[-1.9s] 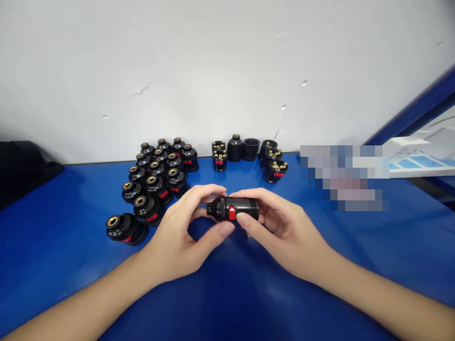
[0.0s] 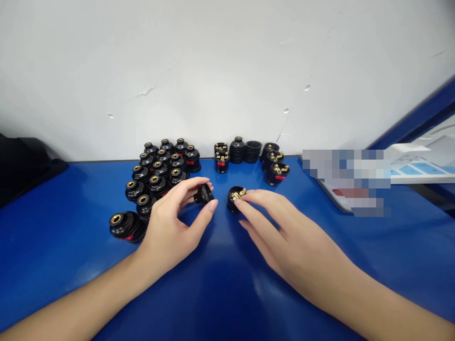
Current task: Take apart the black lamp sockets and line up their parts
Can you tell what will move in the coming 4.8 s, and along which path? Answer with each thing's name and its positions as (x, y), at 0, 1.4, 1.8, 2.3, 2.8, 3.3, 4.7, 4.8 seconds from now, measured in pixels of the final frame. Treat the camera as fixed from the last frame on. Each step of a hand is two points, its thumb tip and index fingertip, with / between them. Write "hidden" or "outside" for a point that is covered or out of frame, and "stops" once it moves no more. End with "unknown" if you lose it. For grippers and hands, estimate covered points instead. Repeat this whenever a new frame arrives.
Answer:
black socket body with red switch: (237, 199) (222, 173) stops
black domed socket cap: (203, 195) (217, 206) (226, 196) (240, 140) stops
black socket body with red switch: (179, 182) (179, 182) (179, 182) (179, 182) hidden hidden (231, 215) (231, 215)
black domed socket cap: (177, 175) (177, 175) (177, 175) (177, 175) (177, 175) hidden (215, 215) (214, 215)
left hand: (214, 203)/(211, 183) (218, 215)/(214, 185) (224, 216)/(211, 180) (215, 209)/(220, 194) (211, 208)/(219, 191) (200, 204)/(198, 176) (226, 224)/(235, 211) (225, 223)/(233, 213)
right hand: (252, 223)/(236, 202) (229, 211)/(209, 205) (235, 192)/(219, 194) (246, 134)/(234, 138) (243, 135)/(233, 138) (244, 133)/(232, 133) (242, 224)/(240, 213) (242, 228)/(239, 212)

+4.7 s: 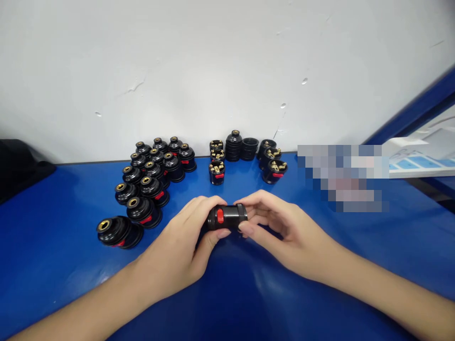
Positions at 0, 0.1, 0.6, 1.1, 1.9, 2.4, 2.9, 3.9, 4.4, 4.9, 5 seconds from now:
left hand: (222, 227)/(231, 212) (221, 226)/(229, 214) (221, 228)/(231, 211) (221, 229)/(231, 214) (222, 227)/(229, 212) (221, 227)/(227, 210) (220, 226)/(227, 210) (220, 225)/(225, 208) stops
right hand: (238, 226)/(236, 214) (239, 231)/(236, 213) (248, 212)/(234, 201) (242, 228)/(231, 200) (242, 227)/(230, 200) (237, 232)/(232, 198) (239, 232)/(230, 199) (238, 227)/(232, 203) (239, 218)/(232, 206) (238, 222)/(233, 201) (238, 222)/(235, 204)

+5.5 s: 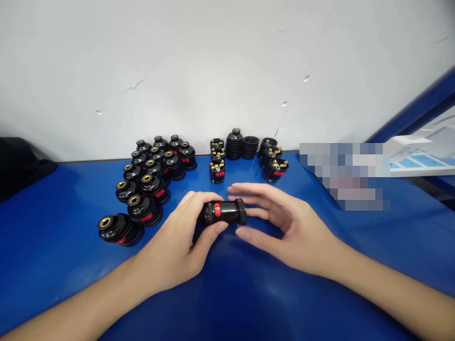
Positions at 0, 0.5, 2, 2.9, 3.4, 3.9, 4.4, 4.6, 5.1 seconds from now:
black domed socket cap: (208, 212) (208, 213) (204, 211) (204, 212) (204, 211) (201, 213) (201, 211) (204, 213) (199, 209)
black threaded ring: (242, 211) (241, 212) (257, 189) (251, 138) stops
left hand: (219, 221)/(224, 204) (219, 222)/(224, 205) (219, 216)/(222, 206) (218, 217)/(222, 206) (217, 219)/(220, 199) (214, 215)/(217, 202) (214, 214)/(217, 199) (219, 223)/(219, 202) (210, 205)/(211, 202)
right hand: (238, 229)/(233, 193) (238, 218)/(233, 204) (254, 202)/(246, 172) (252, 140)/(250, 143) (229, 170)/(233, 186) (232, 225)/(227, 203) (235, 226)/(232, 214) (227, 217)/(225, 207) (239, 220)/(219, 208)

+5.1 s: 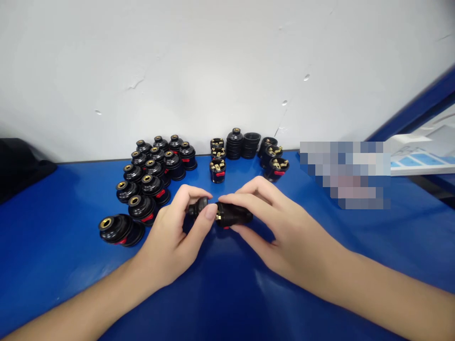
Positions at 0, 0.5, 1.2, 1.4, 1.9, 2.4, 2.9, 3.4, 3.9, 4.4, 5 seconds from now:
black socket body with red switch: (233, 214) (241, 199) (235, 162) (234, 160) stops
black domed socket cap: (200, 209) (198, 199) (210, 200) (212, 202) (211, 208) (224, 175) (234, 133) (234, 134) (237, 130) stops
black lamp socket with red switch: (188, 155) (188, 155) (188, 155) (188, 155) (188, 155) (188, 155) (188, 155) (188, 155) (188, 155) (188, 155) (207, 199)
left hand: (211, 205)/(212, 202) (211, 206)/(209, 187) (217, 210)/(213, 188) (217, 213)/(213, 194) (217, 216)/(210, 188) (215, 209)/(208, 186) (209, 207)/(210, 189) (208, 206)/(210, 189) (206, 207)/(210, 189) (204, 204)/(203, 178) (193, 211)/(202, 171)
right hand: (241, 220)/(220, 208) (248, 212)/(242, 187) (242, 178)/(230, 160) (243, 175)/(231, 156) (225, 208)/(206, 210) (239, 172)/(223, 176) (239, 127)/(228, 130) (238, 126)/(227, 131) (238, 124)/(225, 124) (207, 151)/(177, 149) (222, 195)/(204, 203)

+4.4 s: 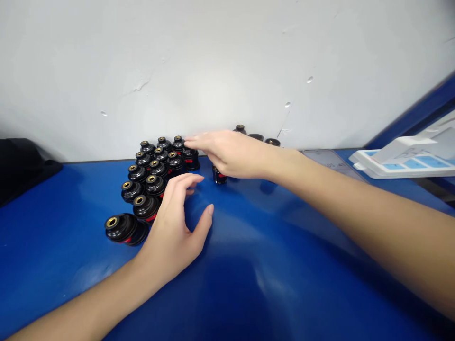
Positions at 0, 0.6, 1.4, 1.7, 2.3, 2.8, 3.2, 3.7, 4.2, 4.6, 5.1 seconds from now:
black lamp socket with red switch: (191, 157) (212, 199) (228, 222) stops
left hand: (207, 205)/(207, 179) (196, 211)/(206, 172) (211, 223)/(228, 196) (226, 229)/(224, 213) (232, 229)/(230, 218) (229, 231)/(229, 212) stops
right hand: (210, 152)/(180, 150) (226, 196)/(208, 203) (247, 235)/(230, 216) (245, 229)/(235, 207) (245, 229)/(242, 214) (246, 226)/(238, 199) (248, 228)/(236, 202) (252, 225)/(239, 205) (252, 222)/(239, 205) (249, 233)/(240, 194) (249, 225)/(239, 201)

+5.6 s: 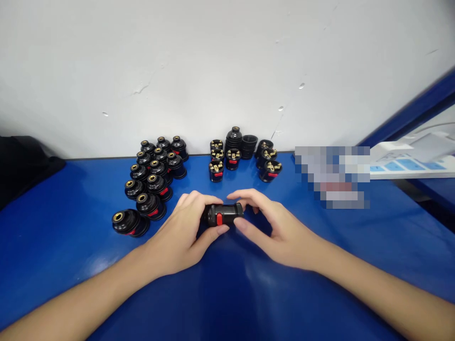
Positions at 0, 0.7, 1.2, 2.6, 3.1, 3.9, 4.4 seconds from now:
black threaded ring: (239, 213) (239, 213) (239, 214) (245, 208) (262, 134) (249, 134) (248, 133)
left hand: (222, 225)/(223, 206) (221, 223)/(221, 207) (222, 222)/(222, 207) (217, 215)/(216, 208) (219, 220)/(219, 208) (219, 221)/(219, 207) (220, 224)/(214, 202)
right hand: (236, 223)/(230, 200) (235, 231)/(232, 198) (235, 216)/(230, 206) (244, 219)/(236, 204) (263, 143)/(262, 145) (251, 140)/(248, 140) (228, 204)/(227, 214)

